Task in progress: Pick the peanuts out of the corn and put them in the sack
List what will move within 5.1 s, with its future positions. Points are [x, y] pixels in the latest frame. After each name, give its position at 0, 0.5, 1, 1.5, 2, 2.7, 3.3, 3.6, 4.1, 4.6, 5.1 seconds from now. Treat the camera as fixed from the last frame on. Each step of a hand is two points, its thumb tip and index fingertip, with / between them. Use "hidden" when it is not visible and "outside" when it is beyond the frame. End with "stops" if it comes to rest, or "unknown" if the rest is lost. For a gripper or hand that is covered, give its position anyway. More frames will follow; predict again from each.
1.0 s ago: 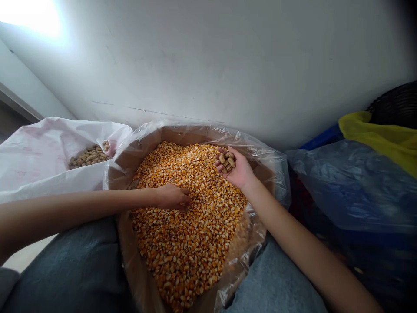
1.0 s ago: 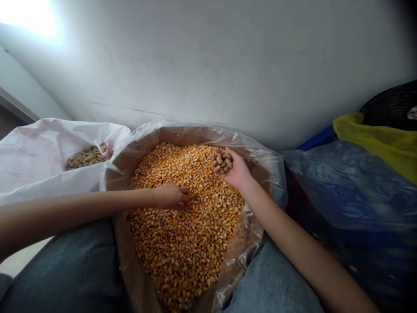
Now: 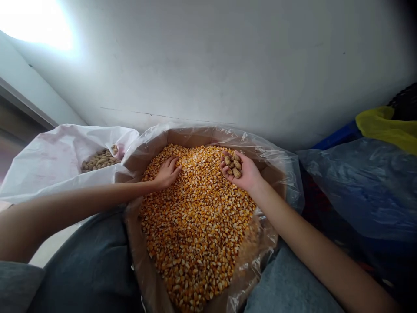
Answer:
handful of peanuts in shells: [233, 165] [234, 165] [240, 163] stops
left hand: [180, 165]/[177, 158] [197, 165]/[192, 159] [231, 172]/[237, 165] [195, 155]/[195, 152] [209, 169]/[209, 166] [244, 242]/[252, 223] [243, 245]/[254, 226] stops
right hand: [234, 154]/[227, 152] [236, 153]/[229, 151] [242, 151]/[235, 148] stops

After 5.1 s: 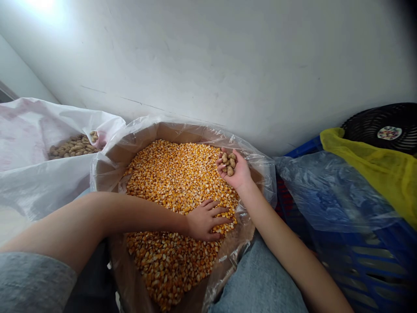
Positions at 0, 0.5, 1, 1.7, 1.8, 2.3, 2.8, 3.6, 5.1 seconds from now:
left hand: [221, 238]/[233, 221] [222, 238]/[233, 221] [222, 238]/[233, 221] [222, 235]/[231, 222] [222, 235]/[230, 223] [221, 219]/[227, 220] [226, 214]/[220, 205] [216, 184]/[223, 163] [227, 193]/[219, 188]

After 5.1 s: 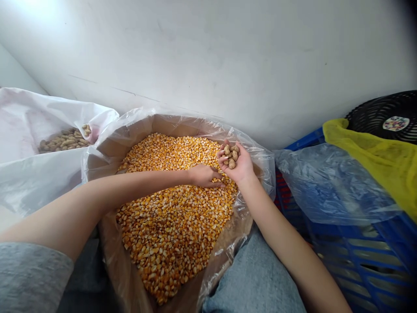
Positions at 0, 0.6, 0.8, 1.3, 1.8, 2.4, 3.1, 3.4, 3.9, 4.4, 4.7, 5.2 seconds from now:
left hand: [224, 187]/[217, 182] [205, 147]/[199, 145] [204, 144]/[199, 141] [202, 139]/[205, 133] [204, 138]/[196, 142] [207, 136]/[198, 141] [206, 133]/[198, 139] [202, 137]/[197, 140] [201, 165]/[202, 145] [203, 167]/[199, 160] [204, 162]/[199, 157] [200, 151]/[195, 151]

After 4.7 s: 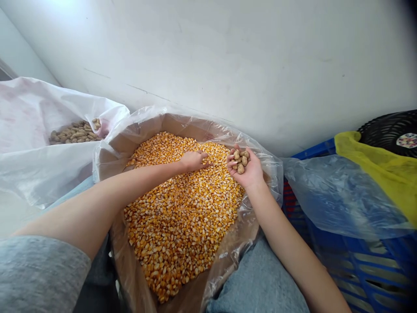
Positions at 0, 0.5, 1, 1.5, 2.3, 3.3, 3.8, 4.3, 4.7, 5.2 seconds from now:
left hand: [212, 165]/[206, 159] [208, 153]/[203, 152] [211, 150]/[204, 151] [213, 147]/[208, 146] [213, 147]/[207, 149] [212, 146]/[206, 151] [214, 144]/[207, 148] [214, 142]/[205, 153] [213, 138]/[204, 151] [214, 140]/[202, 151]

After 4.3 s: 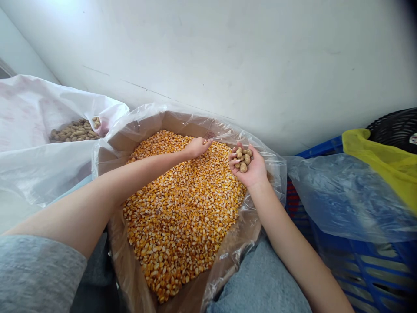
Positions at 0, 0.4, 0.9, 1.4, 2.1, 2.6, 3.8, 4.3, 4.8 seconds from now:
left hand: [214, 140]/[205, 151] [214, 137]/[204, 150] [215, 138]/[202, 149] [215, 138]/[202, 148] [214, 135]/[202, 147] [212, 133]/[203, 147] [216, 169]/[213, 164] [219, 158]/[211, 159] [222, 144]/[217, 147]

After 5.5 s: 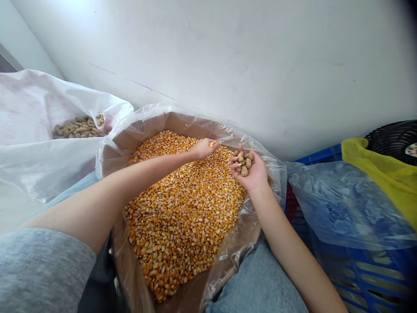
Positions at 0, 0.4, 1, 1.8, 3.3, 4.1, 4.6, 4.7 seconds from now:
left hand: [224, 143]/[217, 150] [224, 145]/[215, 154] [225, 144]/[217, 152] [226, 146]/[215, 155] [231, 144]/[218, 158] [215, 181]/[221, 160] [215, 176]/[214, 167] [215, 174]/[213, 167]

